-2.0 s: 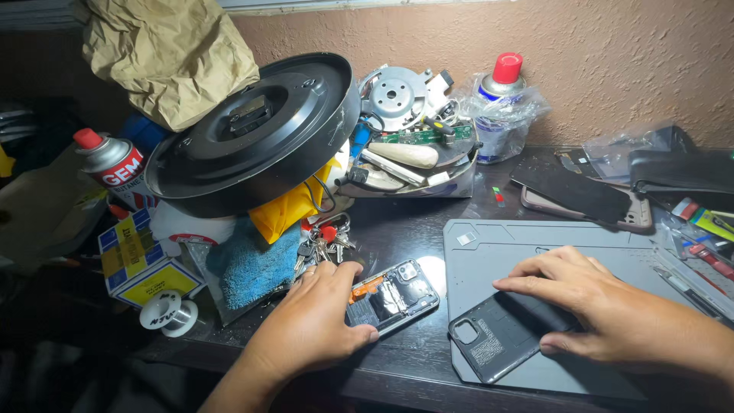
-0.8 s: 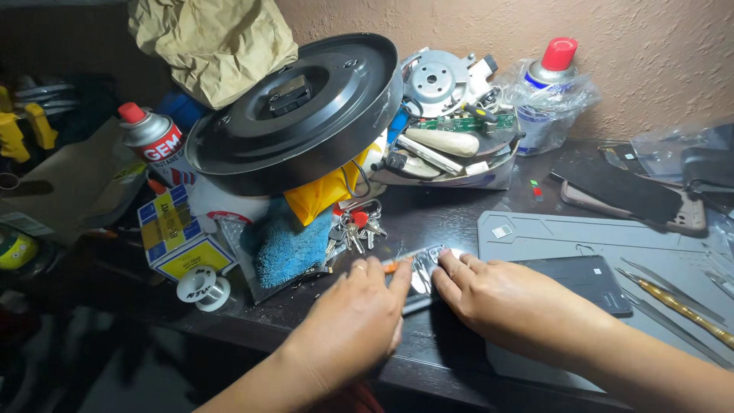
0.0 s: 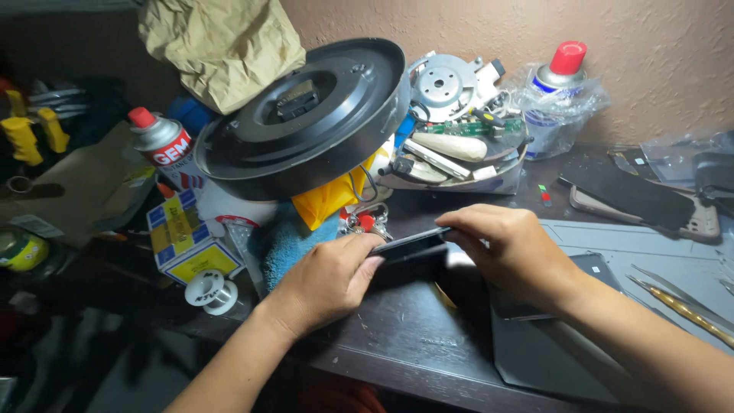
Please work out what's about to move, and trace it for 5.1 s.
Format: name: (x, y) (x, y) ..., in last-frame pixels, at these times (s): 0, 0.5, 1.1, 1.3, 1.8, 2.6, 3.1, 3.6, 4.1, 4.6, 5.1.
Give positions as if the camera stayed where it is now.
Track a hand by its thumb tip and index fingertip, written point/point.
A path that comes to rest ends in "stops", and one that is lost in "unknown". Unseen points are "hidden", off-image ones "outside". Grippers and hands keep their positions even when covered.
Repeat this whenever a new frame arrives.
black smartphone with exposed internals: (411, 245) (429, 273) (418, 286) (411, 288) (421, 288) (430, 307) (408, 262) (410, 264) (411, 263) (411, 264) (418, 268)
left hand: (378, 259)/(385, 245) (397, 292)/(397, 290) (399, 300)/(404, 288) (405, 295)/(405, 286) (408, 296)/(406, 287) (391, 290)/(444, 307) (408, 274)/(432, 249) (419, 280)/(434, 245) (419, 282)/(433, 246) (425, 284)/(430, 240) (432, 314)/(428, 234)
right hand: (451, 233)/(436, 225) (466, 258)/(453, 245) (454, 271)/(445, 263) (454, 274)/(445, 266) (449, 281)/(441, 275) (443, 257)/(433, 258) (417, 264)/(413, 218) (417, 268)/(412, 216) (416, 269)/(412, 216) (420, 269)/(411, 216) (426, 264)/(413, 223)

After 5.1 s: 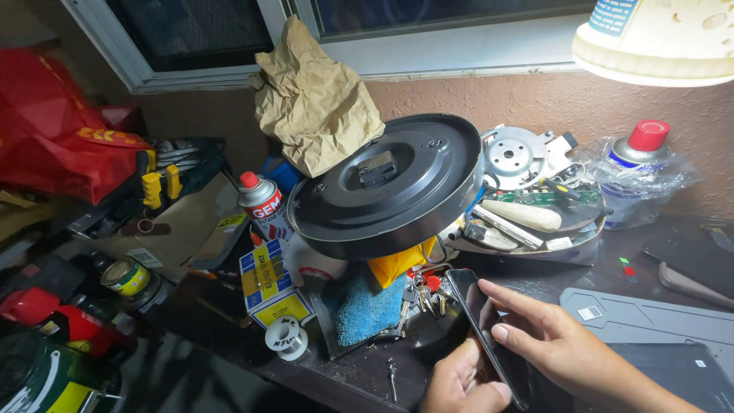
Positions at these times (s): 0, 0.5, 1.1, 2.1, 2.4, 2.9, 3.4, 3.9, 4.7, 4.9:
left hand: (510, 390)/(502, 301) (487, 372)/(503, 309) (478, 350)/(480, 305) (475, 350)/(475, 307) (461, 321)/(473, 324) (466, 327)/(463, 341) (460, 311)/(460, 319) (459, 313)/(454, 326) (462, 307)/(459, 317) (479, 321)/(482, 322)
right hand: (497, 332)/(481, 286) (491, 329)/(476, 288) (512, 302)/(494, 284) (507, 310)/(489, 297) (505, 314)/(491, 304) (504, 319)/(490, 312) (506, 325)/(488, 319) (506, 327)/(491, 321) (509, 325)/(490, 316) (511, 317)/(494, 308)

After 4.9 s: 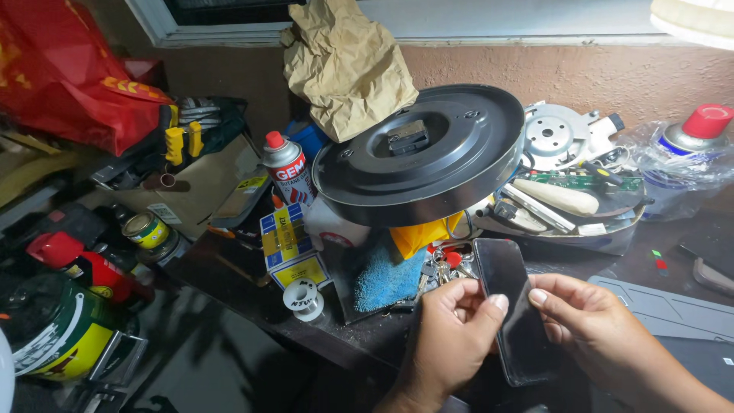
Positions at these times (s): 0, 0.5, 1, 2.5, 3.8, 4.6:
left hand: (503, 297)/(505, 299) (501, 305)/(491, 315) (496, 309)/(489, 322) (526, 326)/(514, 308) (538, 345)/(520, 297) (554, 347)/(520, 301)
right hand: (532, 298)/(514, 288) (529, 300)/(513, 294) (531, 302)/(514, 288) (524, 297)/(507, 299) (525, 294)/(501, 284) (521, 297)/(490, 282)

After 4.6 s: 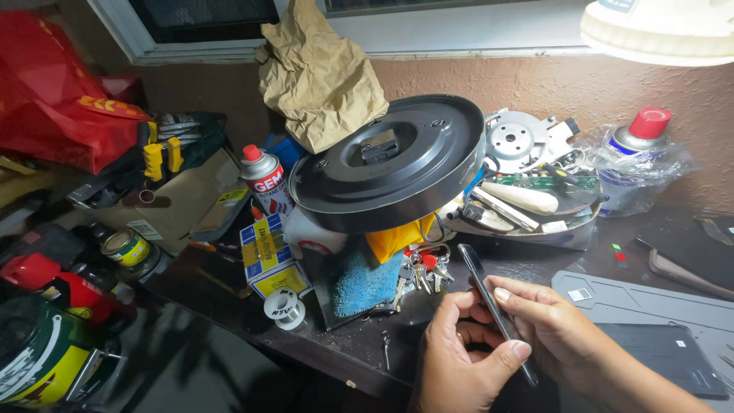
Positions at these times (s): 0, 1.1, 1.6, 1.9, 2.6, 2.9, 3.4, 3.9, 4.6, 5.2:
black smartphone with exposed internals: (498, 313) (438, 326) (429, 318) (433, 307) (443, 300) (465, 298) (476, 303) (467, 301) (457, 312) (442, 303)
left hand: (525, 346)/(492, 304) (386, 280)/(384, 256) (363, 296)/(391, 259) (392, 292)/(408, 255) (407, 282)/(419, 247) (400, 253)/(421, 228) (426, 262)/(443, 235) (407, 260)/(432, 237) (389, 267)/(414, 243) (375, 266)/(404, 240)
right hand: (495, 300)/(467, 286) (479, 357)/(436, 299) (460, 353)/(435, 299) (460, 337)/(451, 303) (465, 317)/(465, 305) (502, 344)/(465, 279) (483, 301)/(480, 287) (475, 321)/(465, 285) (514, 276)/(519, 317) (472, 360)/(459, 282)

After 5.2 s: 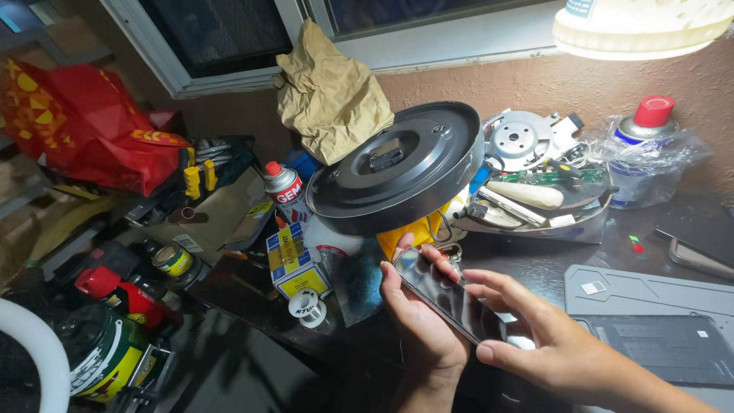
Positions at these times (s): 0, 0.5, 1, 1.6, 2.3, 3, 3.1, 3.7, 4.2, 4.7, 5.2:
black smartphone with exposed internals: (450, 298) (453, 300) (436, 297) (434, 302) (434, 300) (436, 299) (437, 299) (469, 287) (466, 310) (474, 311) (489, 308)
left hand: (384, 265)/(412, 240) (379, 272)/(390, 255) (369, 292)/(379, 259) (364, 305)/(381, 258) (369, 300)/(384, 253) (395, 284)/(400, 265) (400, 284)/(404, 265) (498, 312)/(425, 234) (481, 325)/(442, 250) (488, 339)/(466, 249) (522, 350)/(470, 255)
right hand: (480, 352)/(466, 278) (477, 328)/(483, 310) (471, 332)/(490, 325) (470, 345)/(478, 339) (464, 339)/(491, 356) (480, 345)/(461, 307) (477, 347)/(459, 304) (489, 319)/(473, 270) (502, 280)/(502, 304) (487, 312)/(479, 248) (491, 303)/(475, 256)

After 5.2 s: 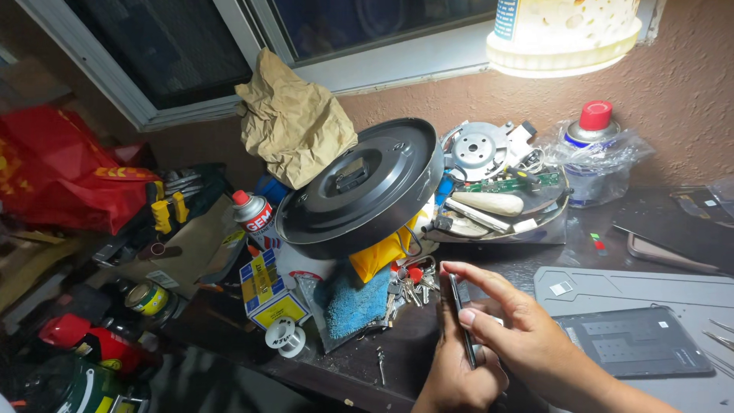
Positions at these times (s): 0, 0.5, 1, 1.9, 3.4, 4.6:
black smartphone with exposed internals: (463, 321) (460, 322) (456, 322) (480, 324) (481, 326) (459, 318)
left hand: (498, 361)/(442, 269) (490, 355)/(442, 266) (492, 369)/(463, 272) (513, 370)/(469, 271) (510, 383)/(456, 274) (489, 359)/(439, 265)
right hand: (464, 316)/(445, 269) (460, 313)/(443, 269) (457, 330)/(439, 270) (472, 286)/(460, 281) (473, 266)/(462, 278) (470, 308)/(450, 260)

